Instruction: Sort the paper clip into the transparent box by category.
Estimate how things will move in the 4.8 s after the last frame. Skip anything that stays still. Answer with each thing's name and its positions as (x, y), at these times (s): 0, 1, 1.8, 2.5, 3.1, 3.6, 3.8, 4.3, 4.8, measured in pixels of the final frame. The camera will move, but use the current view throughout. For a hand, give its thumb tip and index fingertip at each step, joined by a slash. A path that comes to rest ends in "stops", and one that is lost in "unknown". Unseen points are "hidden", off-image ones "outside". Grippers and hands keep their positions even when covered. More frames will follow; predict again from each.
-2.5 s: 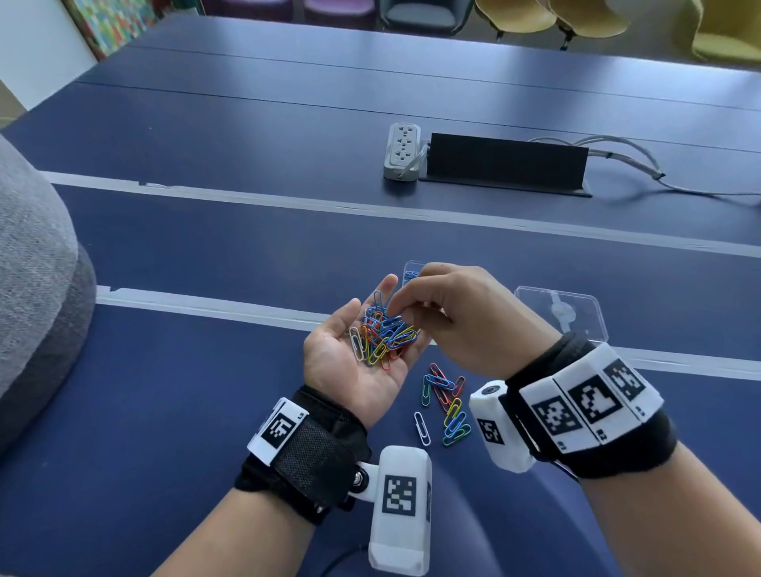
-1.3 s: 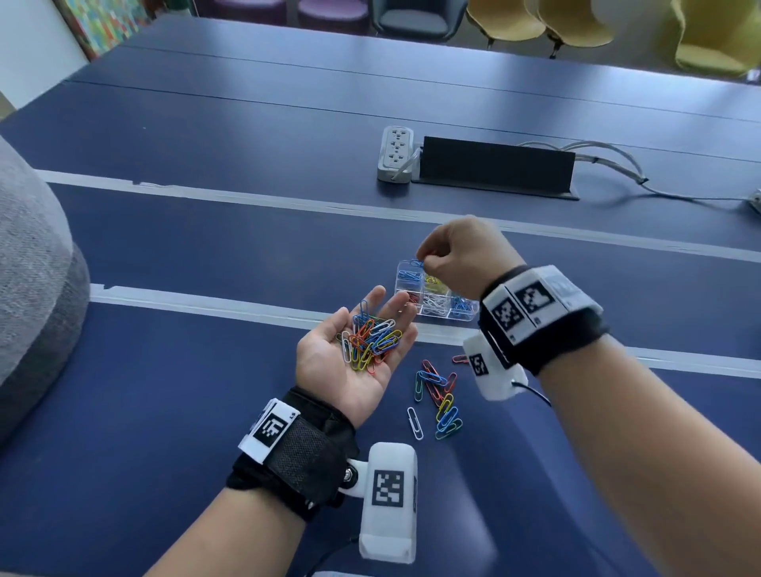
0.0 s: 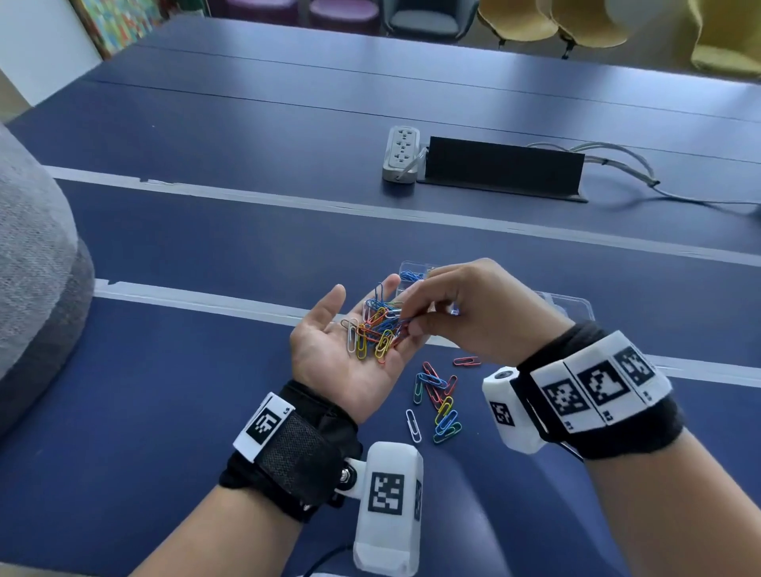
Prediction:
bunch of colored paper clips: (375, 327) (376, 328) (386, 340) (388, 339) (395, 343) (402, 346) (399, 351) (381, 341) (375, 341)
red paper clip: hidden hidden (388, 280) (408, 275) (406, 278) (409, 296) (411, 299) hidden hidden
left hand: (349, 284)/(401, 276) (341, 285)/(396, 276) (388, 302)/(405, 298) (394, 298)/(403, 301) (401, 299)/(428, 294) (408, 306)/(426, 298) (407, 310)/(421, 316) (376, 295)/(378, 312) (370, 299)/(382, 296)
right hand: (413, 327)/(398, 321) (403, 301)/(389, 300) (402, 274)/(385, 273) (430, 264)/(403, 267) (423, 266)/(405, 273) (431, 284)/(403, 289) (426, 286)/(398, 293) (427, 312)/(399, 322) (415, 339)/(391, 349)

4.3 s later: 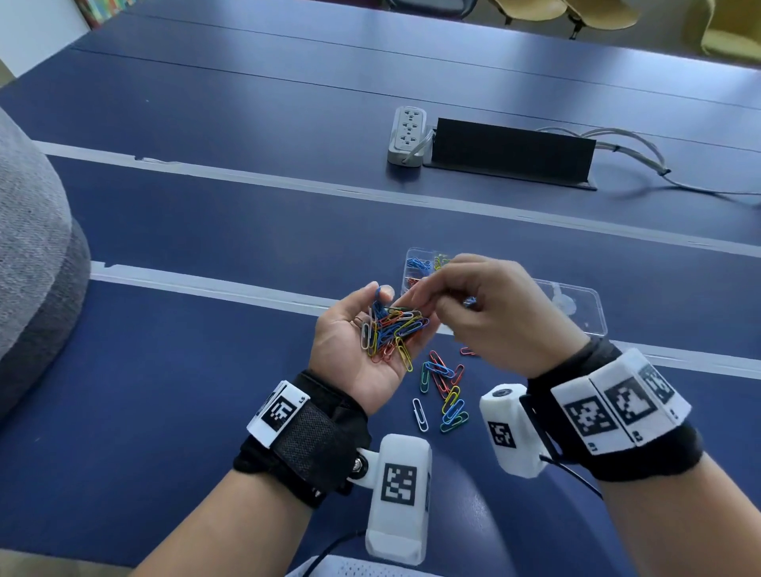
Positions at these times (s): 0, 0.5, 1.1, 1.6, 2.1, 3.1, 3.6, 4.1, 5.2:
bunch of colored paper clips: (390, 330) (384, 329) (384, 328) (384, 336) (368, 333) (378, 321) (391, 332) (392, 332) (382, 335)
white paper clip: hidden hidden hidden hidden hidden hidden (387, 305) (384, 302) (445, 280)
left hand: (385, 283)/(388, 299) (380, 287)/(392, 283) (381, 285)/(402, 273) (379, 297)/(401, 286) (357, 295)/(383, 286) (369, 287)/(406, 262) (377, 285)/(416, 276) (383, 293)/(410, 283) (373, 302)/(404, 289)
right hand: (438, 301)/(410, 311) (426, 329)/(400, 338) (429, 326)/(397, 323) (422, 332)/(414, 335) (428, 277)/(417, 279) (413, 344)/(400, 329) (390, 308)/(383, 304) (379, 290)/(375, 292) (446, 266)/(443, 268)

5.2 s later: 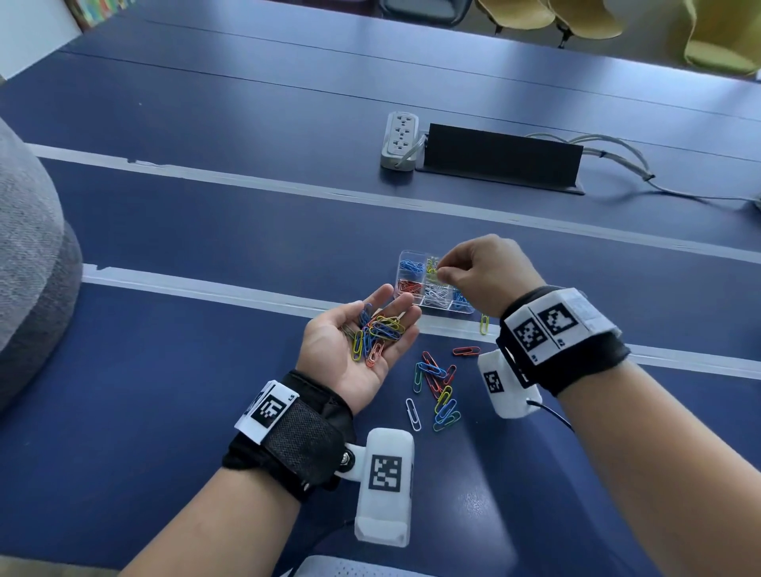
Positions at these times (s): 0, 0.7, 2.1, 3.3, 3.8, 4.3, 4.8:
left hand: (366, 303)/(396, 290) (366, 298)/(401, 287) (365, 300)/(405, 273) (366, 306)/(389, 301) (365, 302)/(387, 305) (363, 300)/(378, 300) (350, 298)/(382, 282)
right hand: (438, 268)/(434, 270) (450, 279)/(421, 283) (401, 305)/(386, 303) (375, 322)/(358, 322) (372, 326)/(358, 329) (362, 324)/(351, 326) (437, 242)/(419, 252)

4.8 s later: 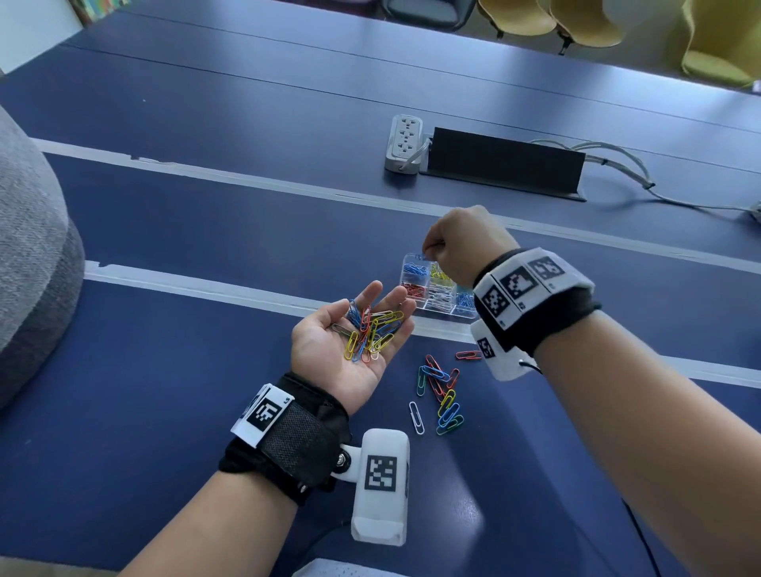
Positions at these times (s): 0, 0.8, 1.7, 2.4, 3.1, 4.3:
bunch of colored paper clips: (370, 332) (367, 328) (391, 327) (405, 326) (391, 327) (384, 330)
left hand: (355, 301)/(388, 285) (351, 296)/(386, 282) (386, 316)/(417, 272) (405, 326)/(430, 288) (376, 285)/(418, 283) (358, 281)/(417, 284)
right hand: (442, 245)/(424, 255) (438, 263)/(410, 266) (418, 315)/(407, 309) (425, 274)/(401, 274) (420, 326)/(400, 326) (409, 334)/(390, 339)

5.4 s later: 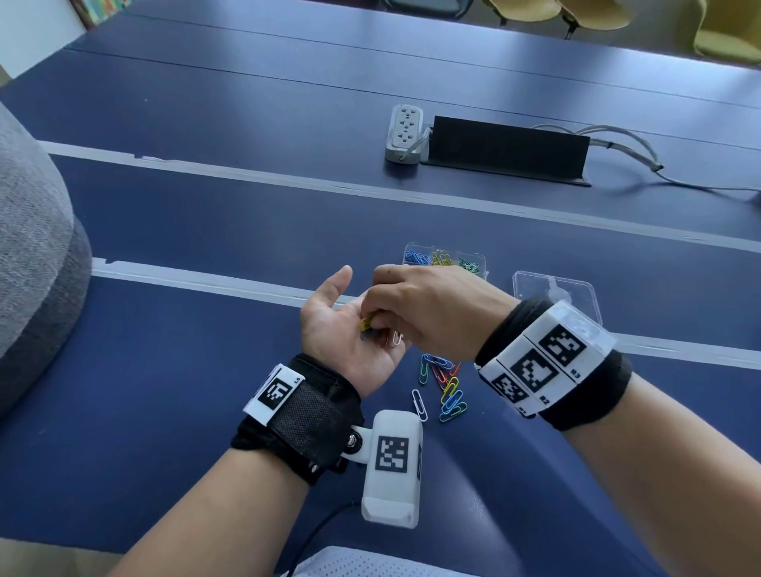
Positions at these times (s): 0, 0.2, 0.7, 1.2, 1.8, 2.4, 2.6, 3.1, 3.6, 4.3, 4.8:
bunch of colored paper clips: (388, 335) (387, 342) (386, 338) (380, 336) (378, 310) (380, 309) (384, 309) (385, 313) (387, 314) (384, 319) (382, 323)
yellow paper clip: (366, 322) (364, 320) (366, 326) (354, 310) (437, 252) hidden hidden hidden hidden hidden hidden
left hand: (349, 269)/(402, 278) (354, 267)/(407, 276) (350, 269)/(401, 274) (349, 269)/(394, 274) (345, 268)/(396, 269) (348, 265)/(400, 267) (352, 267)/(401, 269) (352, 269)/(408, 272) (356, 269)/(412, 273) (355, 273)/(419, 279) (353, 274)/(411, 282)
right hand: (371, 315)/(368, 316) (369, 308)/(364, 307) (370, 322)/(354, 320) (358, 303)/(356, 304) (441, 242)/(443, 247) (460, 252)/(430, 255) (444, 245)/(421, 251) (415, 329)/(398, 321) (424, 299)/(409, 291) (416, 308)/(405, 307) (402, 320)/(388, 316)

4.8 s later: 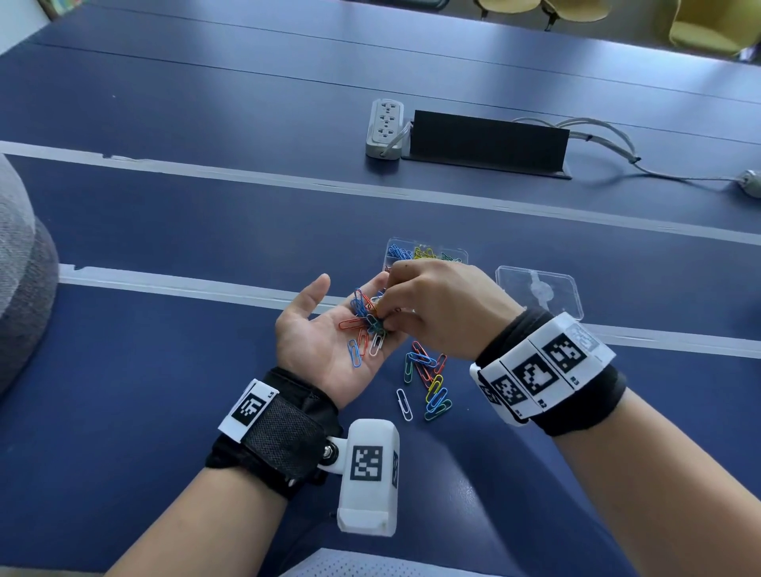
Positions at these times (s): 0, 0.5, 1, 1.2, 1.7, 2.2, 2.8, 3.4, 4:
blue paper clip: hidden (360, 303) (352, 301) (355, 285) (441, 211) (448, 279) hidden hidden hidden
left hand: (333, 275)/(393, 281) (345, 279)/(399, 277) (349, 287)/(393, 280) (357, 292)/(384, 282) (350, 287)/(389, 275) (346, 287)/(387, 277) (346, 286)/(388, 277) (349, 285)/(393, 279) (342, 275)/(403, 276)
right hand: (384, 320)/(371, 316) (380, 300)/(367, 297) (361, 292)/(349, 294) (362, 283)/(350, 283) (449, 209)/(435, 199) (454, 269)/(436, 273) (475, 266)/(443, 275) (464, 264)/(433, 271) (364, 316)/(361, 311)

